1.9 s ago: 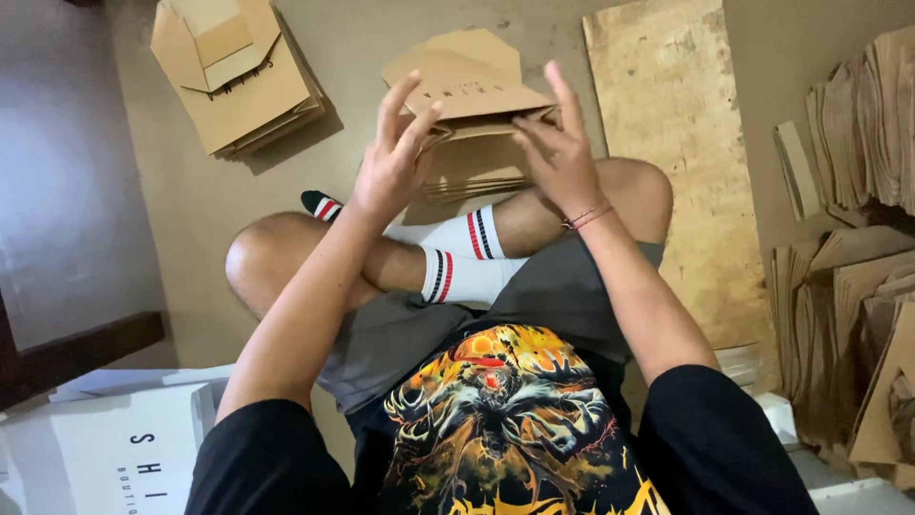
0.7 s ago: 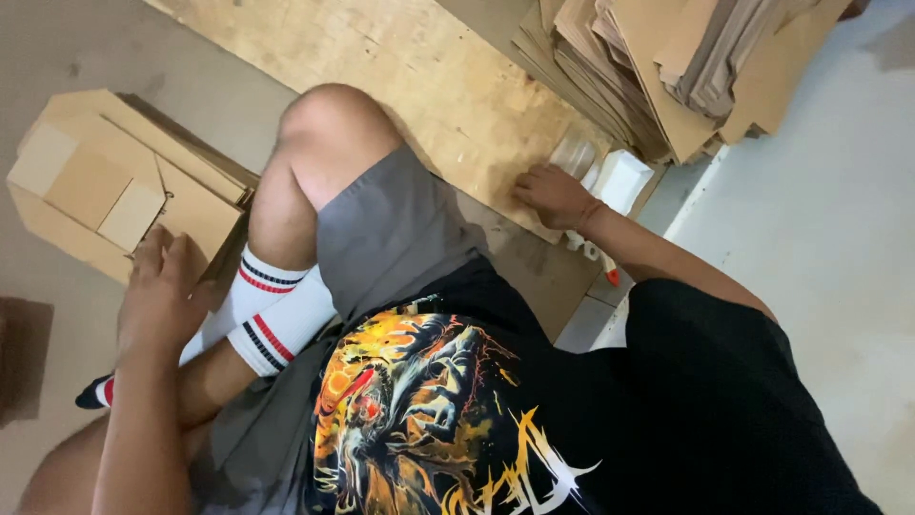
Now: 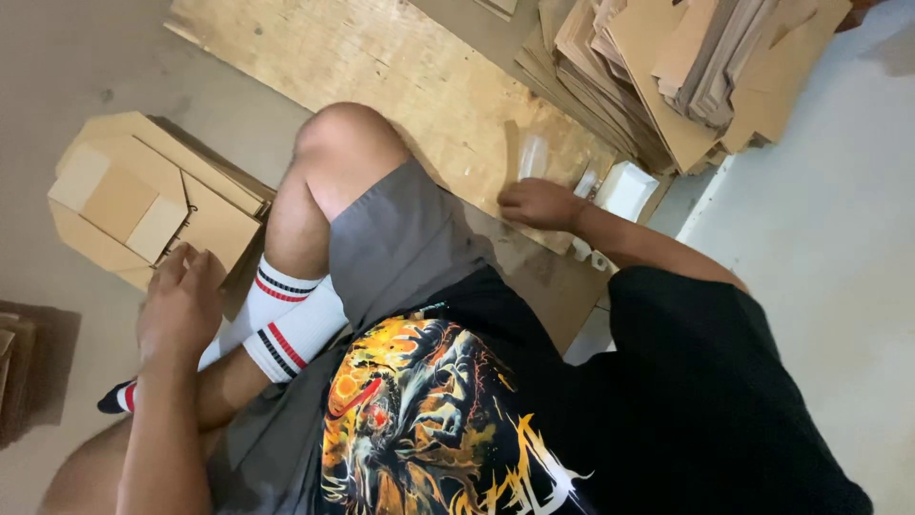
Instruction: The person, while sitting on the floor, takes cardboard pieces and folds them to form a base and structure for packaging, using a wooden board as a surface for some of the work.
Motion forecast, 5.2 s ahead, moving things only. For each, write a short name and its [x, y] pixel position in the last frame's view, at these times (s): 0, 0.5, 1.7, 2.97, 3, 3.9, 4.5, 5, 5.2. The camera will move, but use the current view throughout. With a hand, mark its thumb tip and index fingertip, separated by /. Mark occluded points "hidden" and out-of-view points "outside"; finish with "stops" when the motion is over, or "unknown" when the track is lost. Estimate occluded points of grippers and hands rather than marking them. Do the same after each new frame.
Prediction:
brown paper bag: [150, 203] [146, 208] [133, 190] [86, 186] [98, 194] outside outside stops
glued cardboard strip: [532, 157] [441, 87] hidden hidden hidden hidden hidden hidden hidden
glued cardboard strip: hidden hidden [405, 179] [405, 179] [405, 179] hidden hidden [510, 131] [500, 118]
left hand: [214, 297]/[204, 259] [200, 288]/[187, 275] [200, 270]/[195, 259] [140, 280]/[106, 256] [145, 282]/[92, 248] outside [160, 284]/[133, 257] [203, 270]/[164, 251] [212, 270]/[181, 247]
right hand: [502, 209]/[506, 211] [470, 113]/[478, 96] [242, 217]/[255, 210] [161, 217]/[137, 188] [154, 204]/[108, 161] [312, 111]/[321, 129] [457, 111]/[446, 106] [453, 152]/[444, 139] [446, 163]/[445, 162]

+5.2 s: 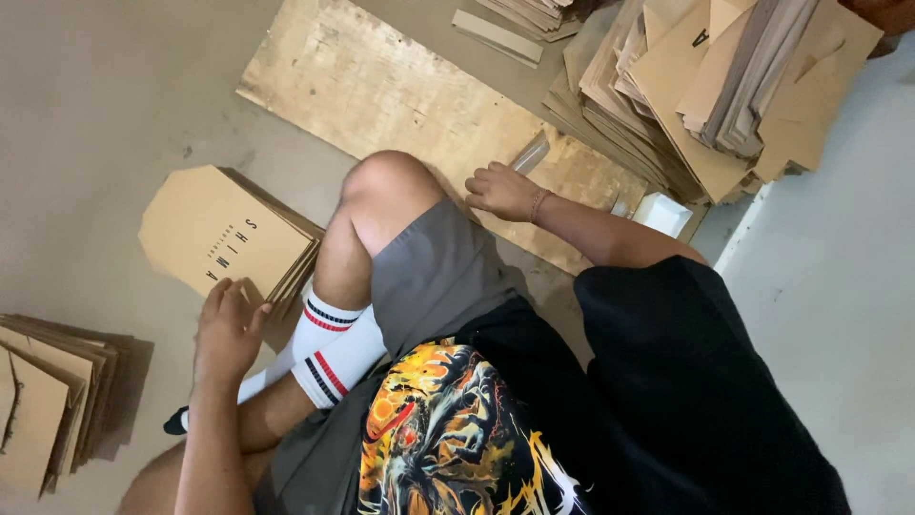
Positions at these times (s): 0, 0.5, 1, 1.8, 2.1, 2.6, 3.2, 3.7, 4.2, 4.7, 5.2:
brown paper bag: [224, 236] [224, 236] [224, 236] [224, 236] [224, 236] [224, 236] [224, 236] [216, 247] [208, 245] [181, 261] [206, 243]
glued cardboard strip: [530, 154] [446, 76] [280, 175] [297, 148] [344, 146] [547, 55] [266, 179] [207, 265] [217, 289] [205, 324] hidden
glued cardboard strip: hidden [454, 101] [261, 197] [258, 180] [272, 160] [358, 112] [350, 88] stops
glued cardboard strip: hidden [452, 87] [284, 182] [279, 177] [346, 174] [397, 122] [401, 109] stops
left hand: [267, 302]/[240, 281] [258, 308]/[239, 283] [326, 237]/[312, 234] [314, 231]/[320, 232] [331, 198]/[332, 209] [366, 153]/[346, 140] [261, 310]/[246, 291] [282, 316]/[251, 295] [261, 302]/[246, 297] [218, 315]/[200, 293] [243, 317]/[242, 309]
right hand: [479, 198]/[478, 197] [469, 95]/[496, 48] [325, 230]/[327, 199] [343, 212]/[344, 213] [390, 191]/[385, 182] [557, 147]/[567, 129] [331, 211]/[317, 193] [295, 252]/[279, 220] [299, 261]/[276, 233] [263, 300]/[266, 282] [304, 273]/[314, 268]

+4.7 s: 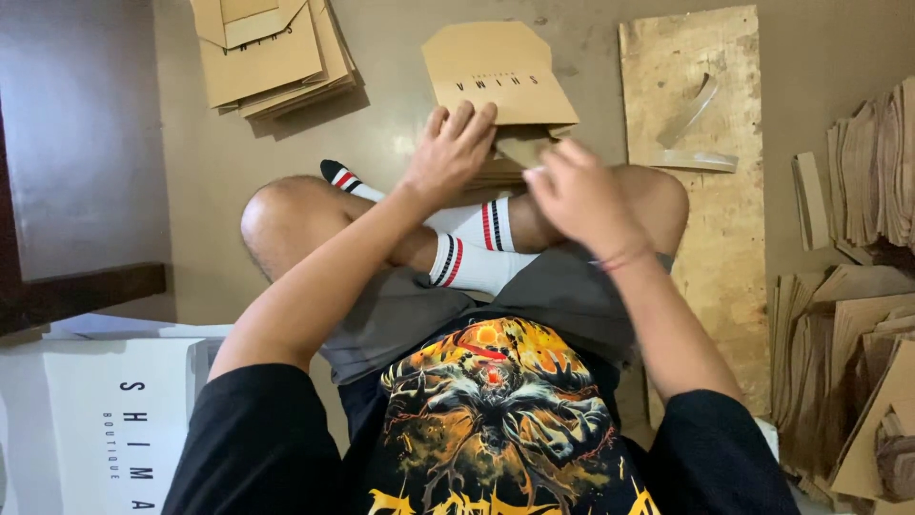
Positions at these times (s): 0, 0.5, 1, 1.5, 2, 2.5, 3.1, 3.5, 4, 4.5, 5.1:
brown paper bag: [497, 83] [500, 87] [493, 91] [489, 80] [512, 67] [515, 71] [500, 82] [493, 80] [499, 78] [488, 81] [488, 81]
glued cardboard strip: [692, 110] [692, 110] [692, 110] [692, 110] [692, 110] [692, 110] [693, 86] [560, 143] [515, 148] [484, 152] [491, 153]
left hand: [472, 142]/[489, 118] [471, 161]/[478, 156] [471, 172]/[470, 151] [471, 175]/[461, 169] [455, 115]/[465, 71] [495, 163]/[491, 112] [472, 162]/[474, 152] [473, 151]/[481, 136] [479, 151]/[500, 129] [443, 146]/[473, 124] [457, 179]/[469, 151]
right hand: [529, 173]/[536, 163] [517, 180]/[522, 184] [511, 164]/[518, 172] [494, 167]/[489, 160] [542, 117]/[546, 107] [537, 152]/[545, 165] [676, 109]/[681, 115] [582, 163]/[578, 134] [501, 171]/[519, 166] [515, 164]/[517, 158] [503, 153]/[515, 156]

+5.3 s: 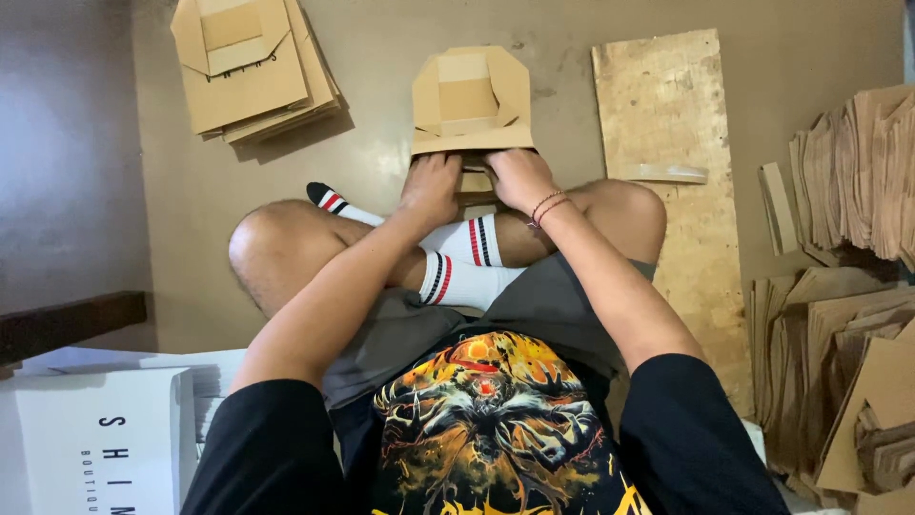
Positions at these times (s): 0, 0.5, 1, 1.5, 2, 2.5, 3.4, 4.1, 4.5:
brown paper bag: [472, 102] [470, 105] [469, 104] [468, 104] [470, 101] [487, 95] [250, 57] stops
left hand: [450, 196]/[454, 166] [449, 206]/[449, 176] [446, 203]/[446, 178] [447, 202]/[444, 179] [446, 196]/[446, 175] [456, 145]/[429, 145] [231, 116]/[181, 110] [469, 189]/[468, 151] [456, 195]/[452, 171]
right hand: [490, 172]/[496, 175] [493, 178]/[499, 178] [476, 187]/[494, 174] [479, 192]/[490, 176] [481, 193]/[485, 164] [526, 136]/[528, 141] [669, 140]/[662, 141] [635, 186]/[636, 160] [657, 128]/[657, 133]

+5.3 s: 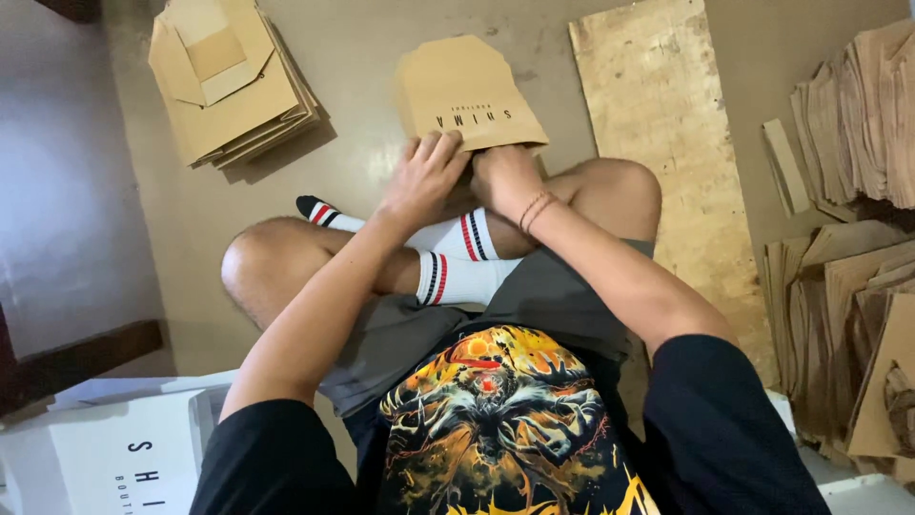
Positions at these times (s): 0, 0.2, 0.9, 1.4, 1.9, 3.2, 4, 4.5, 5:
brown paper bag: [469, 97] [463, 91] [457, 99] [467, 86] [448, 97] [468, 115] [459, 110] [443, 103] [460, 104]
glued cardboard strip: hidden hidden hidden hidden hidden [714, 385] [757, 218] [499, 178] hidden
left hand: [454, 170]/[462, 153] [428, 160]/[434, 154] [442, 184]/[433, 175] [414, 150]/[436, 146] [420, 145]/[427, 124] [450, 202]/[440, 170] [431, 183]/[427, 181] [417, 168]/[427, 133] [406, 192]/[409, 181]
right hand: [472, 174]/[485, 171] [493, 164]/[498, 171] [477, 162]/[490, 167] [490, 131]/[495, 99] [498, 136]/[499, 136] [747, 368]/[756, 366] [751, 250]/[750, 246] [530, 194]/[525, 163] [498, 179]/[496, 187]

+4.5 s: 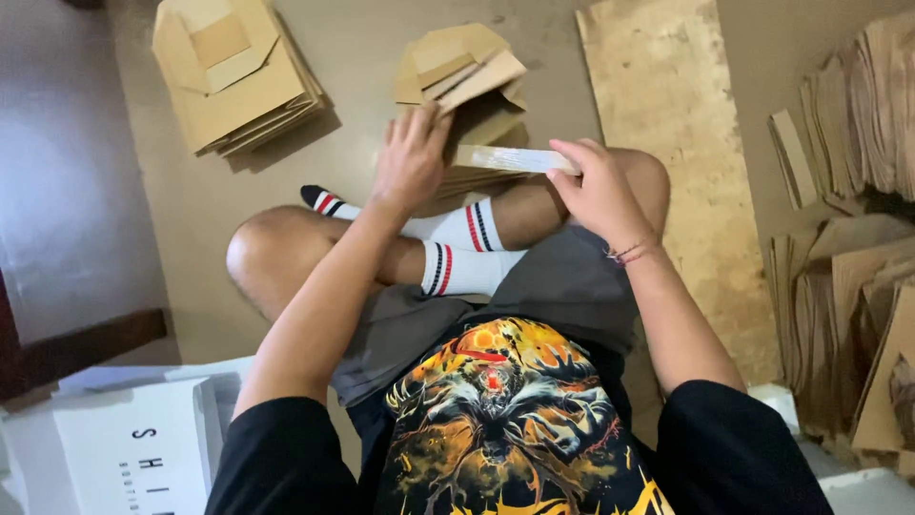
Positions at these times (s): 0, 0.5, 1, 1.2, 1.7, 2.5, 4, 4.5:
brown paper bag: [460, 83] [475, 87] [468, 97] [468, 95] [461, 90] [452, 89] [435, 19] outside
stack of brown paper bags: [469, 183] [469, 183] [469, 183] [469, 183] [469, 183] [469, 183] [443, 99] [408, 20]
left hand: [434, 149]/[445, 113] [420, 176]/[423, 164] [440, 178]/[441, 176] [452, 180]/[444, 172] [452, 174]/[440, 168] [420, 131]/[397, 119] [403, 98]/[375, 103] [412, 111]/[408, 108]
right hand: [548, 176]/[544, 144] [512, 164]/[510, 172] [500, 160]/[500, 165] [488, 161]/[497, 160] [478, 178]/[458, 162] [497, 142]/[494, 132] [488, 63]/[493, 59] outside/[508, 1]

